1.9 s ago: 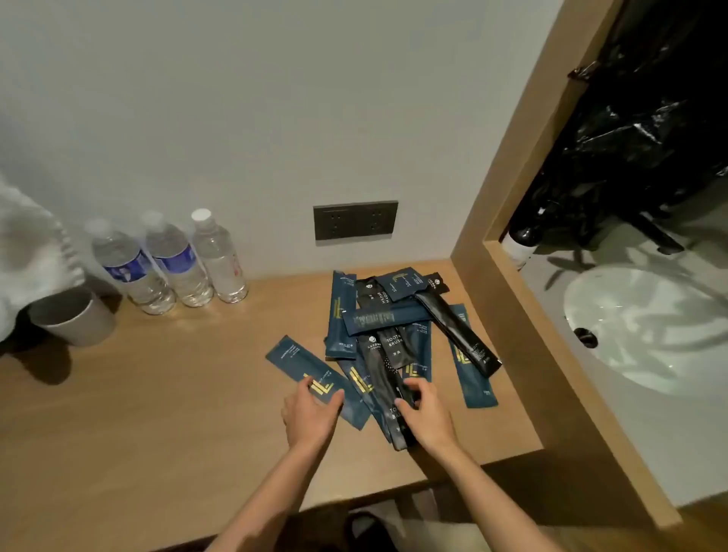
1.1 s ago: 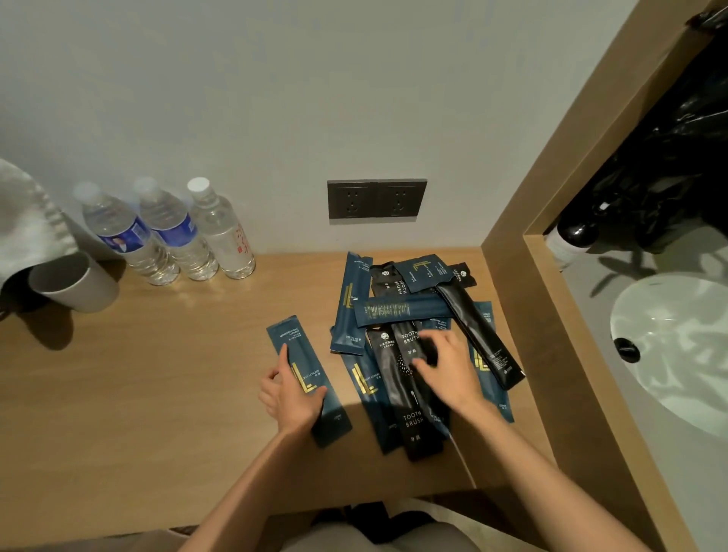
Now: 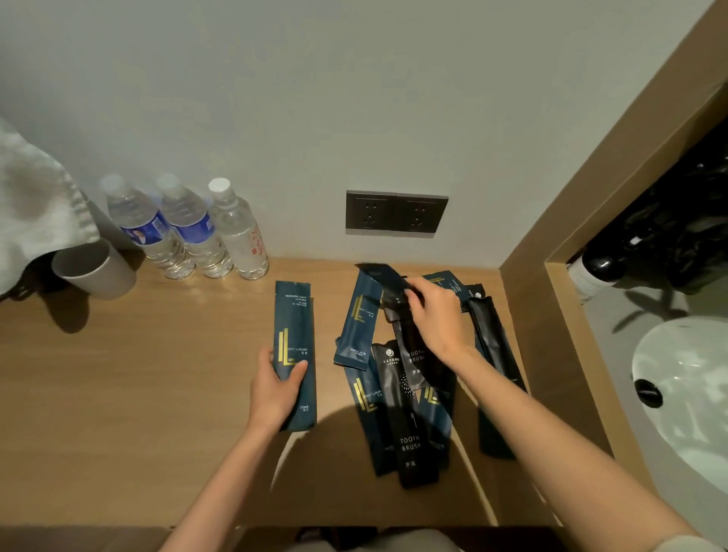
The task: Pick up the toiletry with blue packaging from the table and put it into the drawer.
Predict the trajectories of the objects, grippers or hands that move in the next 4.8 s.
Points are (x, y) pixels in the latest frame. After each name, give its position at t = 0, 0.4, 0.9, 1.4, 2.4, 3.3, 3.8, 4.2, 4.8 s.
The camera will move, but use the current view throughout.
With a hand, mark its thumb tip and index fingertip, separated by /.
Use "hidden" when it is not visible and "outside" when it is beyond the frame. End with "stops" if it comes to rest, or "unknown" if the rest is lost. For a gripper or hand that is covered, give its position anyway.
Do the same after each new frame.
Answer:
flat teal-blue comb packet: (295, 354) (316, 319) (317, 354) (265, 349) (258, 361) outside outside outside outside
blue toiletry packet with gold logo: (404, 287) (396, 316) (352, 360) (298, 348) (289, 364) outside outside outside outside
blue dental kit packet: (359, 318) (359, 318) (359, 318) (359, 313) (372, 330) outside hidden outside outside
left hand: (304, 361)/(282, 343) (322, 337)/(336, 327) (337, 358)/(337, 365) (285, 349)/(285, 354) (274, 358)/(272, 368) outside outside outside outside
right hand: (410, 289)/(403, 279) (413, 292)/(411, 282) (371, 326)/(370, 315) (345, 327)/(377, 307) (391, 335)/(384, 337) outside unknown

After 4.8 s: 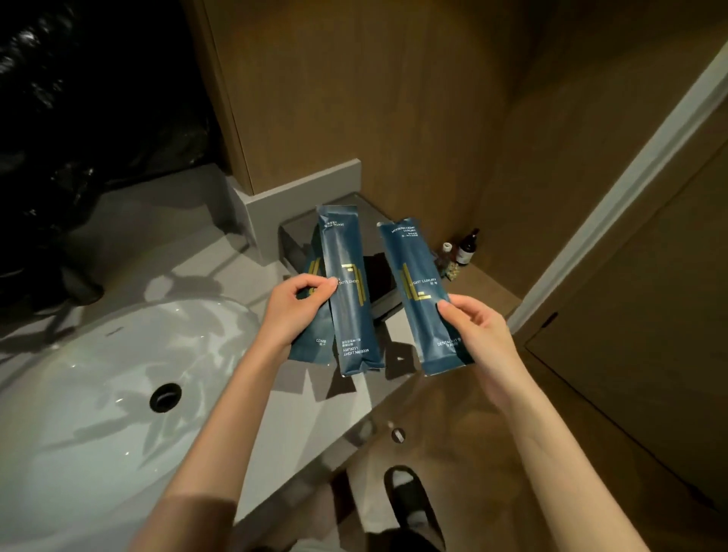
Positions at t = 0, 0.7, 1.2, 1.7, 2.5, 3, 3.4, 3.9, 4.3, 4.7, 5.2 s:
flat teal-blue comb packet: (314, 298) (318, 248) (329, 248) (332, 255) (332, 255) (332, 255) (332, 255) (332, 255) (330, 249) (322, 258) (307, 256)
blue toiletry packet with gold logo: (349, 290) (362, 254) (380, 247) stops
blue dental kit packet: (424, 296) (394, 235) (395, 234) (395, 230) (395, 230) (395, 230) (395, 230) (395, 230) (389, 230) (386, 231) (394, 229)
dark gray box drawer: (384, 305) (384, 305) (384, 305) (384, 305) (423, 324) (445, 332) (450, 338) stops
left hand: (337, 280)/(337, 287) (344, 244)/(341, 253) (350, 246)/(335, 237) (350, 331)/(376, 328) (395, 341)/(398, 353) (432, 379)/(450, 398) (448, 396)/(459, 409) (379, 322)/(350, 320) (346, 254)/(298, 250) (347, 276)/(288, 257) (317, 283)/(294, 253)
right hand: (438, 300)/(431, 299) (405, 234)/(403, 231) (407, 239)/(402, 224) (429, 285)/(409, 269) (424, 278)/(404, 270) (425, 282)/(404, 270) (427, 284)/(405, 270) (424, 264)/(403, 254) (391, 247)/(380, 227) (384, 254)/(373, 223) (393, 240)/(392, 209)

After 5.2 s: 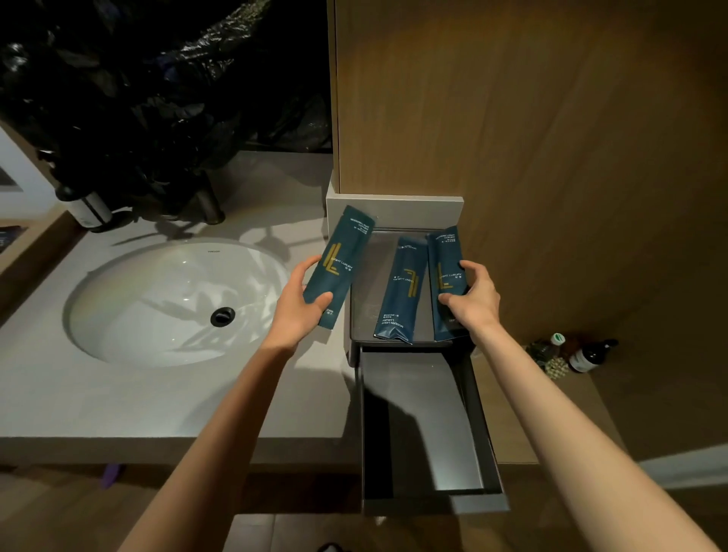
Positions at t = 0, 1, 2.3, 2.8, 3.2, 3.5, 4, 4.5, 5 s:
flat teal-blue comb packet: (338, 265) (335, 383) (332, 397) (331, 397) (306, 378) (385, 374) (452, 434) (426, 420) (407, 411)
blue dental kit packet: (448, 282) (473, 437) (384, 419) (381, 417) (376, 425) stops
left hand: (328, 293)/(323, 257) (345, 430)/(348, 400) (360, 442)/(343, 408) (362, 443)/(345, 411) (320, 437)/(317, 434) (379, 445)/(375, 442) (373, 409)/(352, 384) (389, 423)/(352, 379) (377, 429)/(355, 388)
right hand: (440, 294)/(460, 262) (483, 428)/(471, 402) (399, 430)/(396, 372) (395, 466)/(388, 381) (383, 405)/(374, 375) (390, 380)/(394, 350) (448, 415)/(431, 401) (435, 402)/(418, 387) (418, 398)/(409, 385)

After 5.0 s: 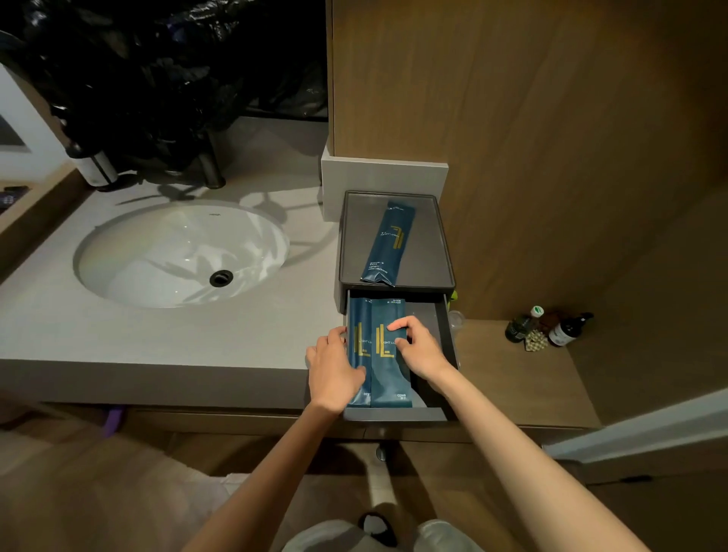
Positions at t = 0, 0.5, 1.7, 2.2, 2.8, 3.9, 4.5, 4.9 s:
blue toiletry packet with gold logo: (389, 242) (389, 242) (389, 242) (393, 236) (384, 229) (427, 347) (425, 357) (408, 351)
left hand: (361, 362)/(342, 327) (362, 364)/(343, 327) (357, 335)/(331, 309) (397, 258)/(366, 232) (386, 261)/(359, 228) (370, 289)/(368, 259) (391, 362)/(377, 319) (383, 365)/(378, 322)
right hand: (399, 337)/(391, 327) (393, 337)/(391, 327) (384, 355)/(376, 311) (424, 281)/(415, 264) (428, 283)/(414, 266) (433, 317)/(428, 328) (444, 334)/(438, 323) (428, 338)/(423, 314)

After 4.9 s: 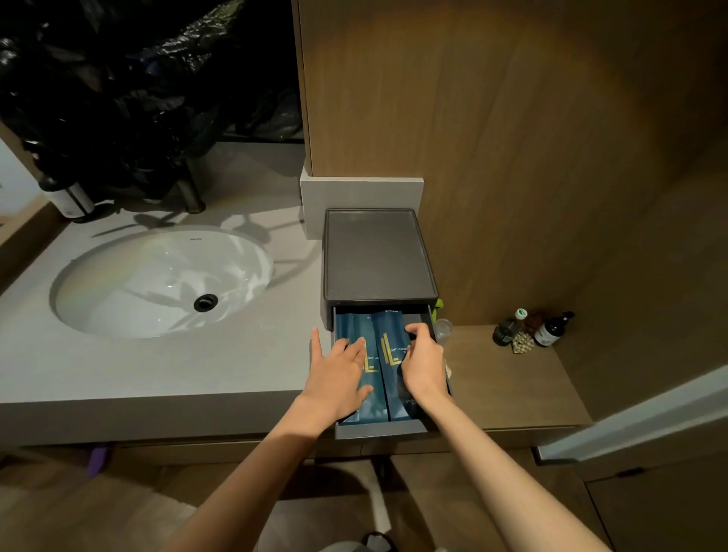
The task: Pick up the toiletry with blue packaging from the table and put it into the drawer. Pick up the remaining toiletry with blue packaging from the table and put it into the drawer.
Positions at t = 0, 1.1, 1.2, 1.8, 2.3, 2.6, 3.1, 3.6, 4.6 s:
left hand: (373, 380)/(365, 337) (383, 401)/(373, 339) (381, 400)/(372, 339) (373, 378)/(368, 332) (192, 393)/(189, 374) outside outside outside outside
right hand: (416, 349)/(409, 326) (383, 397)/(379, 332) (382, 397)/(378, 332) (387, 380)/(381, 326) (294, 364)/(281, 331) (145, 445)/(137, 414) outside outside outside

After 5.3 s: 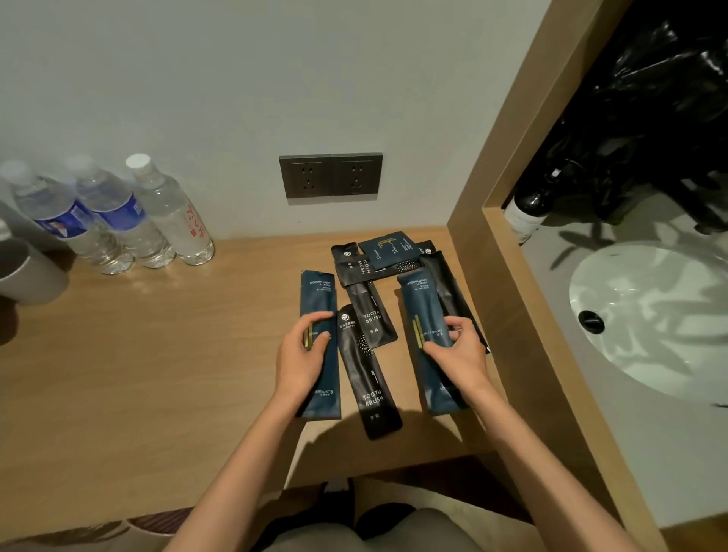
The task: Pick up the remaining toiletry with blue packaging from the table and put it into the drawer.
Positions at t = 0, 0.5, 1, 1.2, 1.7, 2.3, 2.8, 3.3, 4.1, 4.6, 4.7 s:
blue dental kit packet: (318, 344) (372, 352) (344, 352) (340, 355) (337, 352) (355, 343) (526, 426) outside outside outside outside
blue dental kit packet: (431, 340) (407, 332) (377, 332) (376, 338) (371, 335) (390, 324) (587, 399) outside outside outside outside
blue toiletry packet with gold logo: hidden hidden (447, 334) (443, 336) (434, 336) (460, 336) (727, 395) outside outside outside outside
left hand: (327, 332)/(331, 308) (390, 308)/(393, 312) (363, 309)/(364, 316) (364, 316)/(364, 323) (359, 315)/(359, 321) (380, 301)/(379, 307) (568, 359)/(567, 372) outside outside outside outside
right hand: (421, 344)/(441, 320) (405, 337)/(418, 317) (443, 370)/(471, 358) (439, 371)/(466, 353) (434, 369)/(462, 353) (496, 332)/(513, 315) outside outside outside outside outside

